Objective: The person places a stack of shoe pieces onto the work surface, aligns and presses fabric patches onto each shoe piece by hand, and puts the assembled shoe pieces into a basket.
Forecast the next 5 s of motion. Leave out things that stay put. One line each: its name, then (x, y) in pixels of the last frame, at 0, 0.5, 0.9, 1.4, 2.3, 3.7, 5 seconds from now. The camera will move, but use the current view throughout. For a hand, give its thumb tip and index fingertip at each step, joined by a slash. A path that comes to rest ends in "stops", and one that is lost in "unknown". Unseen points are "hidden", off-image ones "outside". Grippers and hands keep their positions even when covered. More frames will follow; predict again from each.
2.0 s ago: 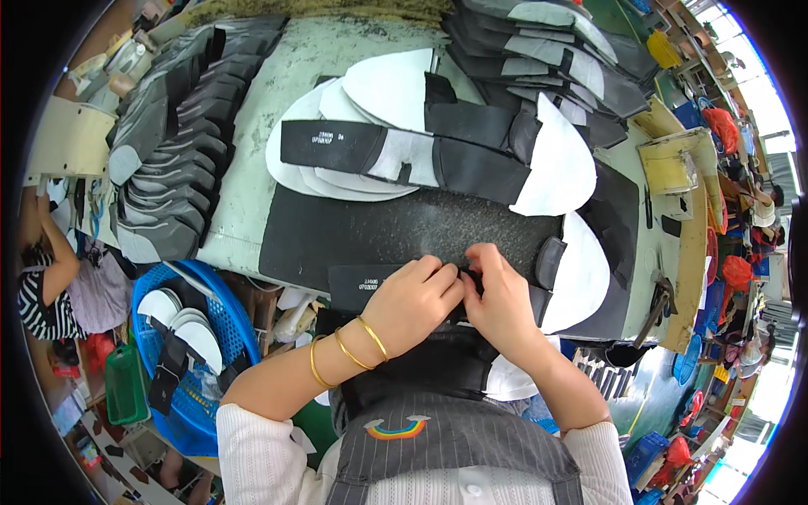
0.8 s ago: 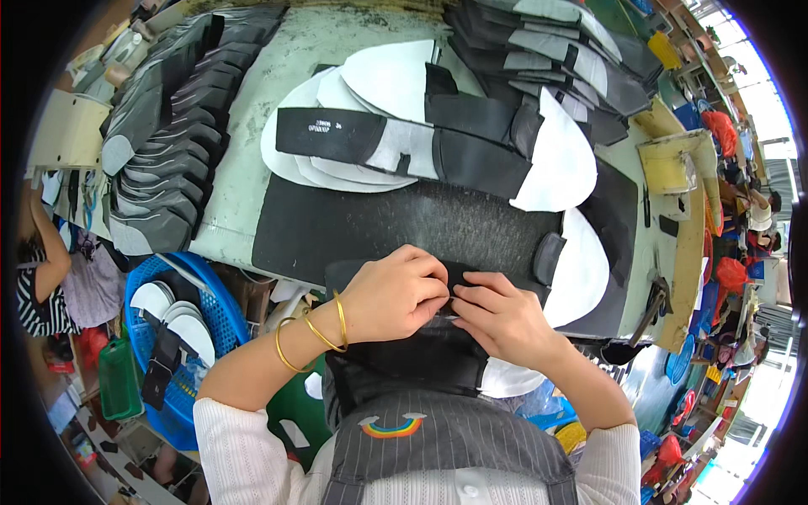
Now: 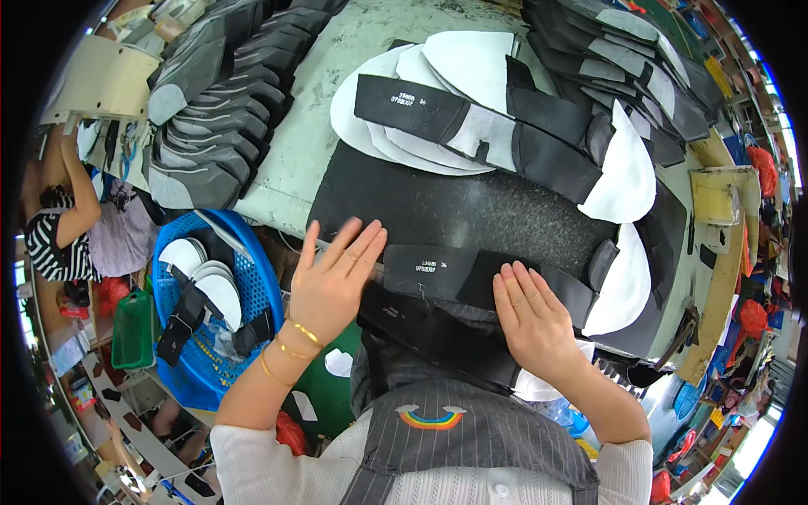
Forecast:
black shoe piece with white toe: (541, 288) (542, 285) (539, 298) (535, 297) (489, 355) stops
black shoe piece with white toe: (553, 162) (553, 162) (553, 162) (553, 162) (560, 153) (536, 293) (537, 290)
black fabric patch: hidden hidden hidden hidden (640, 243) (486, 291) (497, 277)
left hand: (374, 278)/(381, 235) (348, 273)/(363, 249) (485, 319)/(510, 294) (486, 306)/(504, 286) (486, 152)/(488, 138) (470, 276)/(458, 237) (478, 294)/(487, 278)

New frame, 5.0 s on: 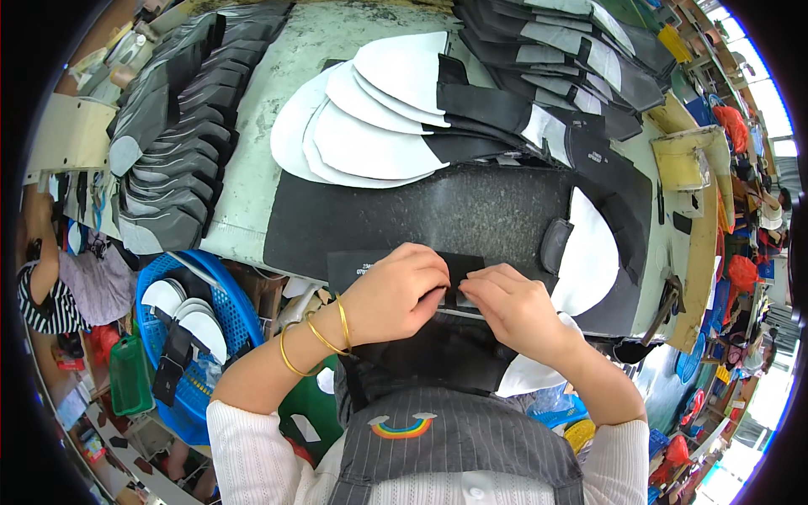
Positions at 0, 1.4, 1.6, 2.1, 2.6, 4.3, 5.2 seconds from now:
black shoe piece with white toe: (499, 288) (498, 277) (496, 281) (490, 289) (493, 343) hidden hidden
black shoe piece with white toe: (484, 107) (484, 107) (484, 107) (484, 107) (484, 107) (484, 107) (448, 133)
black fabric patch: (454, 280) (443, 278) (444, 273) (442, 274) (437, 334) hidden hidden
left hand: (438, 300)/(444, 283) (382, 304)/(372, 245) (387, 306)/(347, 234) (435, 310)/(447, 293) (424, 365)/(434, 346) (236, 336)/(225, 338) (450, 177)/(497, 157)
right hand: (474, 301)/(468, 287) (467, 314)/(454, 277) (461, 312)/(451, 277) (501, 323)/(513, 281) (543, 377)/(536, 359) (463, 300)/(456, 297) (566, 220)/(583, 195)

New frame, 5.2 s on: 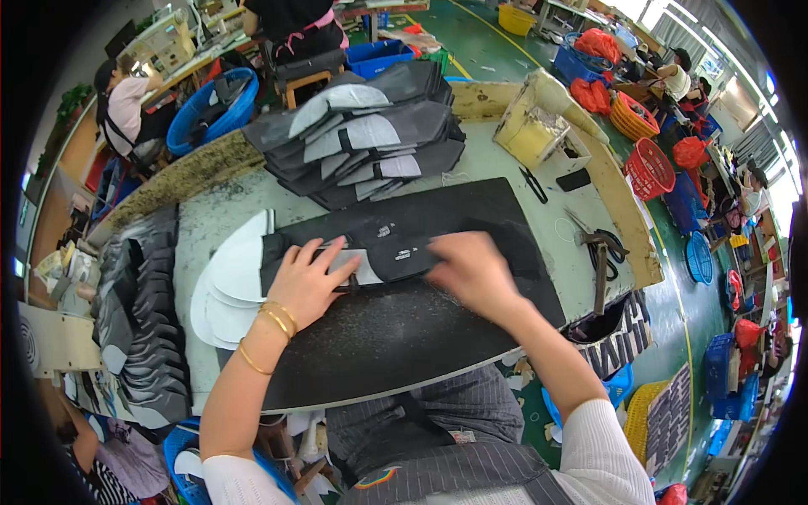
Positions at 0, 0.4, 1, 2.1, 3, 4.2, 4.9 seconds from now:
black shoe piece with white toe: (309, 265) (315, 298) (306, 325) (336, 384) (338, 389) (344, 388) (412, 433)
black fabric patch: hidden (491, 238) (566, 237) (407, 334) (405, 369) (404, 364) (448, 426)
left hand: (334, 294)/(355, 261) (362, 323)/(362, 286) (362, 351)/(361, 333) (414, 388)/(401, 369) (386, 360)/(369, 342) (403, 406)/(403, 391) (412, 437)/(409, 417)
right hand: (437, 273)/(436, 245) (496, 244)/(505, 227) (577, 248)/(577, 238) (426, 331)/(426, 310) (416, 361)/(417, 332) (435, 400)/(418, 380) (474, 430)/(461, 418)

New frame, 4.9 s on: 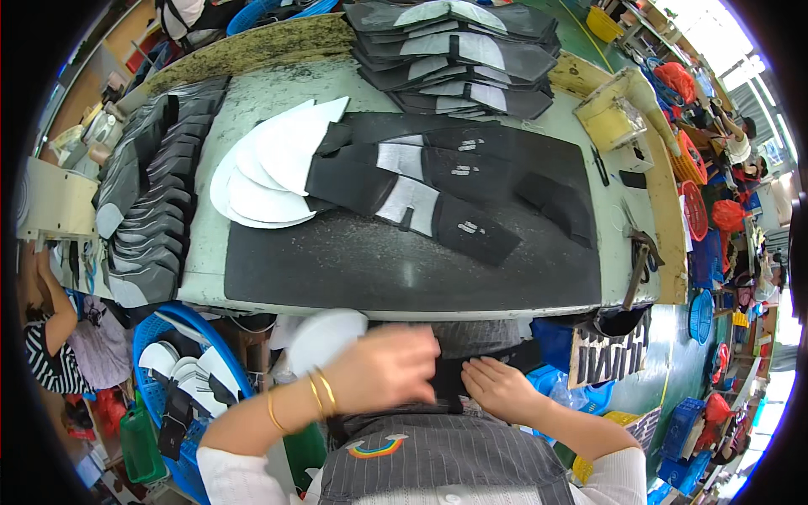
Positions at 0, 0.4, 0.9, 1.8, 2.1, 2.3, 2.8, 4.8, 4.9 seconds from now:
black shoe piece with white toe: (347, 183) (374, 216) (373, 244) (363, 259) (359, 275) (356, 287) (346, 291) (360, 292) (361, 294)
black fabric patch: hidden hidden hidden (551, 205) (559, 219) (599, 222) (425, 301) (428, 289) (429, 291)
left hand: (420, 375)/(424, 351) (408, 269)/(422, 250) (415, 292)/(425, 276) (427, 299)/(433, 283) (425, 308)/(424, 286) (429, 315)/(435, 303) (410, 296)/(392, 262) (431, 321)/(429, 314) (432, 321)/(429, 315)
right hand: (476, 387)/(466, 371) (419, 285)/(440, 223) (443, 323)/(477, 242) (565, 223)/(573, 208) (565, 239)/(572, 228) (609, 223)/(606, 212) (441, 296)/(436, 266) (467, 335)/(455, 311) (468, 334)/(455, 308)

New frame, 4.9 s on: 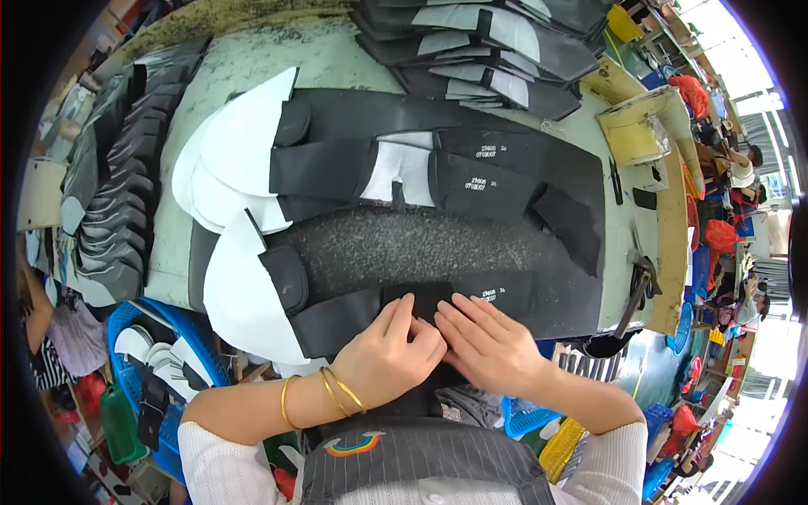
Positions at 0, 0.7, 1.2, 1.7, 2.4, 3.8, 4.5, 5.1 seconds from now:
black shoe piece with white toe: (341, 321) (335, 313) (341, 320) (339, 319) (372, 358) (384, 380) stops
black shoe piece with white toe: (322, 168) (322, 168) (322, 168) (322, 168) (322, 168) (333, 304) stops
black fabric patch: (419, 303) (420, 300) (425, 309) (421, 299) (426, 369) hidden hidden hidden
black fabric patch: hidden hidden hidden hidden hidden (428, 323) (429, 311) (431, 304)
left hand: (419, 339)/(417, 332) (404, 341)/(414, 319) (413, 352)/(423, 327) (405, 348)/(417, 325) (421, 401)/(424, 380) (401, 312)/(382, 260) (408, 295)/(408, 265) (418, 335)/(428, 303)
right hand: (458, 353)/(447, 325) (442, 306)/(463, 274) (456, 300)/(465, 295) (447, 341)/(436, 300) (542, 259)/(543, 250) (456, 313)/(464, 281) (448, 299)/(462, 267) (464, 324)/(448, 301)

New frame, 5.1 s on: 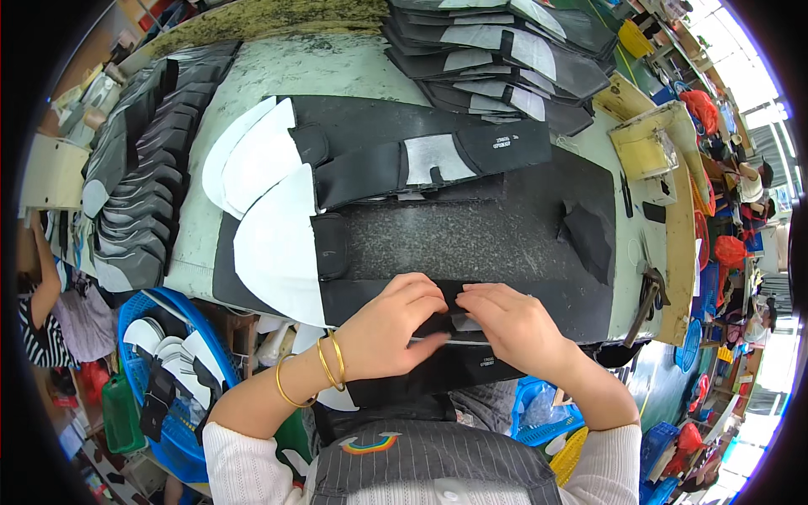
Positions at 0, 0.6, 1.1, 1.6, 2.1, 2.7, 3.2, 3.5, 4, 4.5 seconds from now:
black shoe piece with white toe: (360, 303) (364, 302) (367, 298) (359, 291) (365, 300) (405, 372) stops
black shoe piece with white toe: (360, 173) (360, 173) (360, 173) (360, 173) (360, 173) (383, 173) (376, 168) (369, 289) (369, 296) (357, 320)
black fabric patch: (449, 307) (450, 302) (441, 305) (431, 301) (440, 298) hidden hidden hidden hidden hidden
black fabric patch: hidden hidden hidden hidden hidden (572, 227) (576, 233) (581, 243) (585, 288) (446, 330)
left hand: (436, 337)/(447, 306) (427, 349)/(436, 328) (423, 335)/(439, 320) (413, 329)/(428, 316) (400, 312)/(429, 290) (438, 175)/(428, 135) (390, 162)/(389, 153) (435, 319)/(438, 299) (445, 314)/(446, 303) (433, 330)/(414, 271)
right hand: (479, 328)/(466, 305) (469, 352)/(459, 327) (489, 357)/(527, 296) (491, 342)/(532, 283) (461, 332)/(460, 304) (580, 231)/(590, 222) (586, 238)/(595, 223) (585, 253)/(590, 245) (615, 308)/(628, 291) (471, 319)/(480, 275)

